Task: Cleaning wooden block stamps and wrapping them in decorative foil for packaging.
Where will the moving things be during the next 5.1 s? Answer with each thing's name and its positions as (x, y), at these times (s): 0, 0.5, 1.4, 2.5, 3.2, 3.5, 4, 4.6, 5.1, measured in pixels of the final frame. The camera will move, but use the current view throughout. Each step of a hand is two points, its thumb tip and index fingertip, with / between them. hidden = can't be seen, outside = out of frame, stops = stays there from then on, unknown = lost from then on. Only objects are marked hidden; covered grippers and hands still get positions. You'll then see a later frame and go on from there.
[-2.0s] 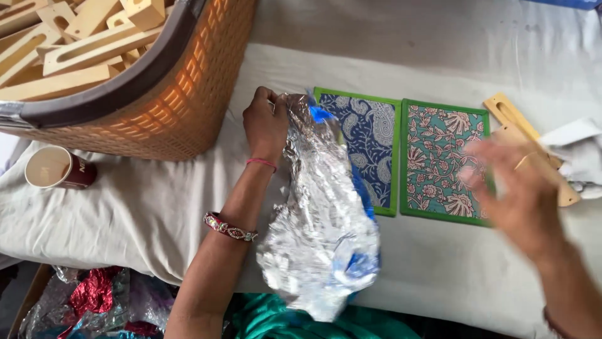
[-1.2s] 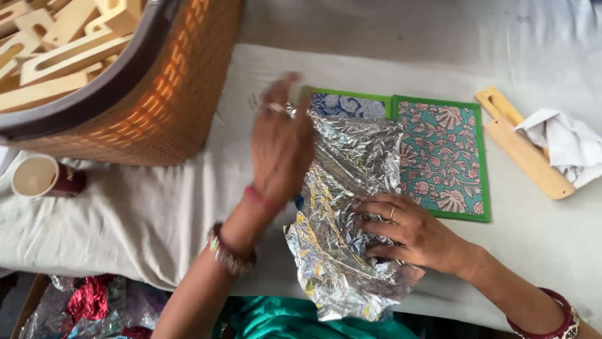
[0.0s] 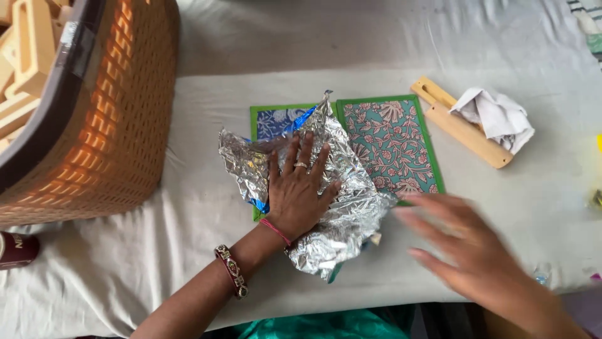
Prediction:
blue and silver foil sheet: (315, 184) (313, 178) (314, 179) (333, 191) (354, 219) (344, 201) (346, 180) (358, 154) (364, 155)
left hand: (338, 182)/(326, 143) (316, 145)/(295, 109) (269, 135)/(255, 104) (262, 159)/(237, 134) (367, 155)/(331, 108) (334, 149)/(324, 127) (324, 132)/(318, 124) (310, 139)/(307, 123) (292, 140)/(297, 138)
right hand: (416, 250)/(398, 218) (408, 234)/(395, 228) (361, 255)/(349, 194) (407, 202)/(421, 173) (386, 116)/(374, 113) (386, 110)/(396, 69) (381, 148)/(415, 105) (390, 148)/(401, 114) (412, 144)/(410, 141)

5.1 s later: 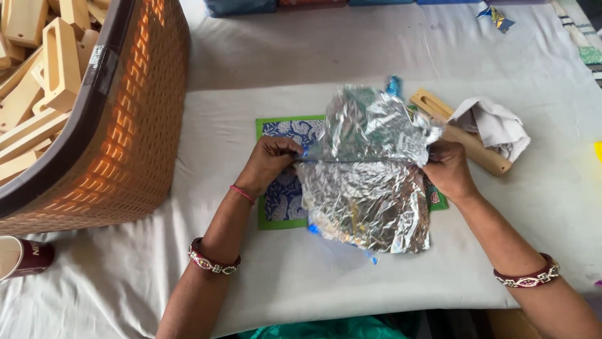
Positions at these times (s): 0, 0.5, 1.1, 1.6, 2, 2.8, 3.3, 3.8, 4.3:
blue and silver foil sheet: (367, 169) (364, 185) (345, 188) (349, 193) (357, 191) (355, 187) (356, 191) (350, 182) (347, 173)
left hand: (296, 155)/(302, 153) (320, 163)/(301, 141) (278, 150)/(282, 121) (346, 175)/(336, 139) (349, 178)/(334, 138) (348, 174)/(332, 136) (348, 175)/(332, 136) (347, 174)/(331, 136) (342, 177)/(344, 161)
right hand: (413, 159)/(411, 155) (424, 163)/(404, 165) (329, 209)/(322, 168) (352, 214)/(364, 165) (391, 207)/(404, 163) (363, 262)/(357, 231) (394, 312)/(390, 301) (340, 250)/(332, 230) (355, 224)/(348, 214)

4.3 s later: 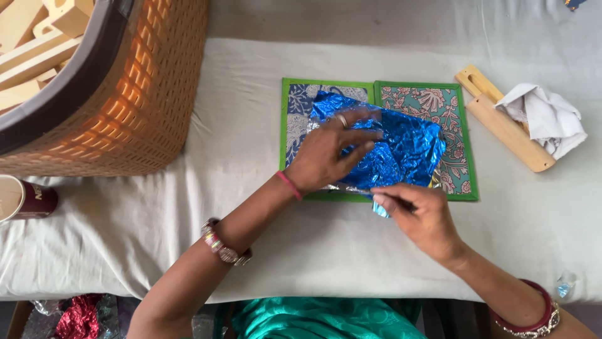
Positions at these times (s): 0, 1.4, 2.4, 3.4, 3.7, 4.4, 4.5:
blue and silver foil sheet: (378, 146) (379, 139) (388, 143) (381, 131) (388, 141) (371, 140) (378, 143)
left hand: (373, 150)/(377, 132) (363, 165)/(356, 166) (377, 176)/(374, 171) (361, 169)/(363, 166) (368, 170)/(368, 166) (293, 116)/(293, 102) (306, 101)/(308, 82)

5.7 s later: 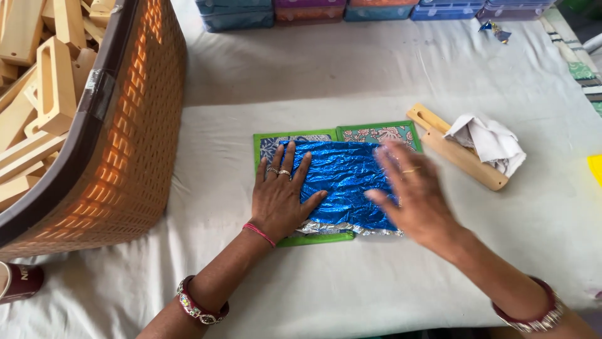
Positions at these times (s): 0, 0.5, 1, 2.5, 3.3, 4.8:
blue and silver foil sheet: (340, 186) (342, 186) (344, 184) (332, 200) (340, 192) (343, 194)
left hand: (326, 193)/(308, 153) (324, 193)/(308, 153) (324, 191)/(306, 152) (299, 143)/(288, 121) (335, 177)/(319, 136) (335, 179)/(320, 139)
right hand: (369, 197)/(381, 151) (408, 149)/(410, 129) (381, 158)/(388, 145) (317, 183)/(319, 151) (374, 190)/(383, 152) (459, 170)/(468, 149)

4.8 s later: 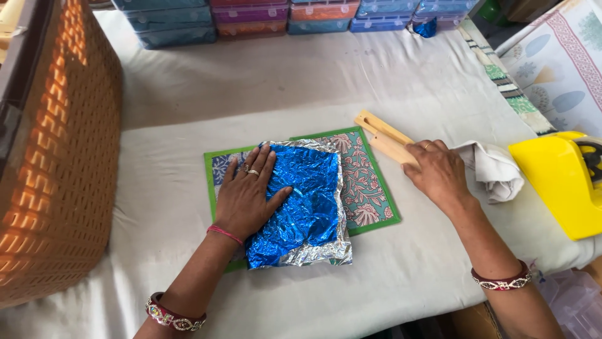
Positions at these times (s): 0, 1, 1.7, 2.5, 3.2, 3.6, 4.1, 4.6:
wooden block with swivel lid: (395, 146) (390, 132) (386, 132) (326, 142) (290, 158) (282, 166) (288, 161) (296, 162)
left hand: (290, 189)/(271, 150) (289, 189)/(271, 151) (288, 189)/(269, 151) (288, 190)/(267, 150) (254, 173)/(233, 142) (253, 177)/(240, 158) (253, 175)/(239, 142) (260, 166)/(261, 150)
right hand: (404, 168)/(409, 148) (387, 144)/(395, 124) (383, 145)/(391, 124) (332, 156)/(333, 126) (296, 171)/(296, 145) (295, 181)/(290, 153) (296, 176)/(291, 152) (330, 148)/(327, 127)

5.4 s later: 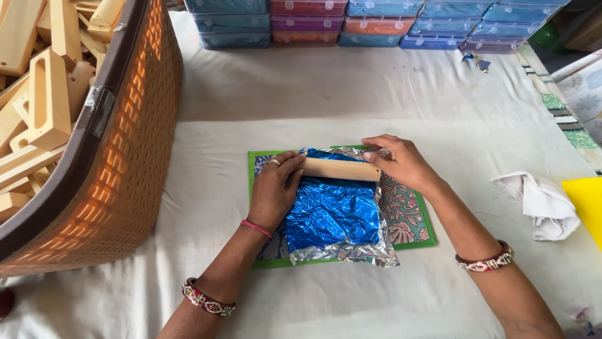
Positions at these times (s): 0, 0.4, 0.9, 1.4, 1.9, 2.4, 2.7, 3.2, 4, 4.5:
wooden block with swivel lid: (340, 169) (339, 169) (334, 175) (333, 177) (343, 178) (339, 184) (334, 183) (342, 176) (339, 178) (338, 179)
left hand: (301, 170)/(303, 155) (300, 170)/(302, 156) (311, 178)/(296, 132) (309, 183)/(308, 164) (300, 193)/(310, 179) (302, 203)/(308, 184) (300, 205)/(288, 201) (308, 185)/(310, 161) (290, 194)/(298, 154) (302, 188)/(307, 167)
right hand: (365, 154)/(364, 141) (358, 160)/(356, 153) (364, 183)/(362, 174) (362, 187)/(361, 171) (392, 174)/(393, 170) (361, 193)/(364, 173) (359, 196)/(363, 175) (369, 187)/(368, 165) (372, 191)/(376, 177) (366, 193)/(369, 173)

